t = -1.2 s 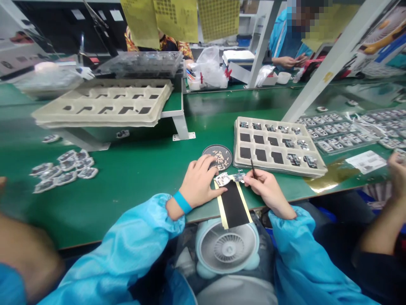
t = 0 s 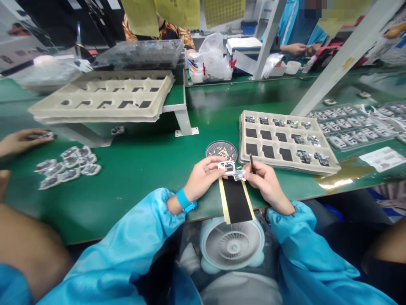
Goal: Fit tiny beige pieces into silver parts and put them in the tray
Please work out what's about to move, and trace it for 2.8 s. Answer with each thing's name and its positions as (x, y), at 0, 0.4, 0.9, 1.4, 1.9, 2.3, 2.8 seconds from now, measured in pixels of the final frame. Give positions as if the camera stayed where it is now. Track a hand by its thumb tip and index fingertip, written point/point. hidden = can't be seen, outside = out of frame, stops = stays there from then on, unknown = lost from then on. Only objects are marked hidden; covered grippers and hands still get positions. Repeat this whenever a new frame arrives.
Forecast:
small circuit board: (239, 175) (228, 170) (228, 169) (229, 170) (228, 171) (228, 172) hidden
black tweezers: (252, 164) (246, 165) (247, 162) (245, 163) (243, 165) (243, 168) (235, 170)
left hand: (228, 170)/(226, 161) (230, 176)/(227, 161) (231, 176)/(228, 161) (233, 178)/(229, 164) (232, 174)/(232, 168) (228, 174)/(230, 169) (224, 174)/(229, 167)
right hand: (241, 173)/(246, 176) (233, 172)/(236, 176) (234, 169)/(237, 174) (232, 172)/(236, 166) (230, 173)/(233, 169) (230, 173)/(233, 168) (231, 174)/(227, 170)

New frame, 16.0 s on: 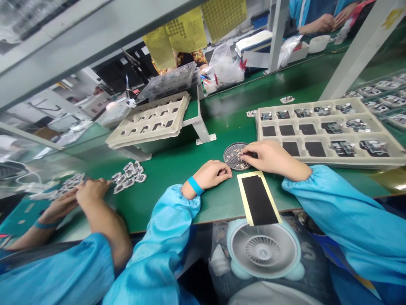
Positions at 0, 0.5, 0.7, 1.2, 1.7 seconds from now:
tiny beige piece: (231, 175) (230, 153) hidden hidden hidden
left hand: (233, 176)/(230, 177) (227, 151)/(229, 154) (229, 148)/(231, 149) (201, 141)/(216, 145) (193, 141)/(214, 137)

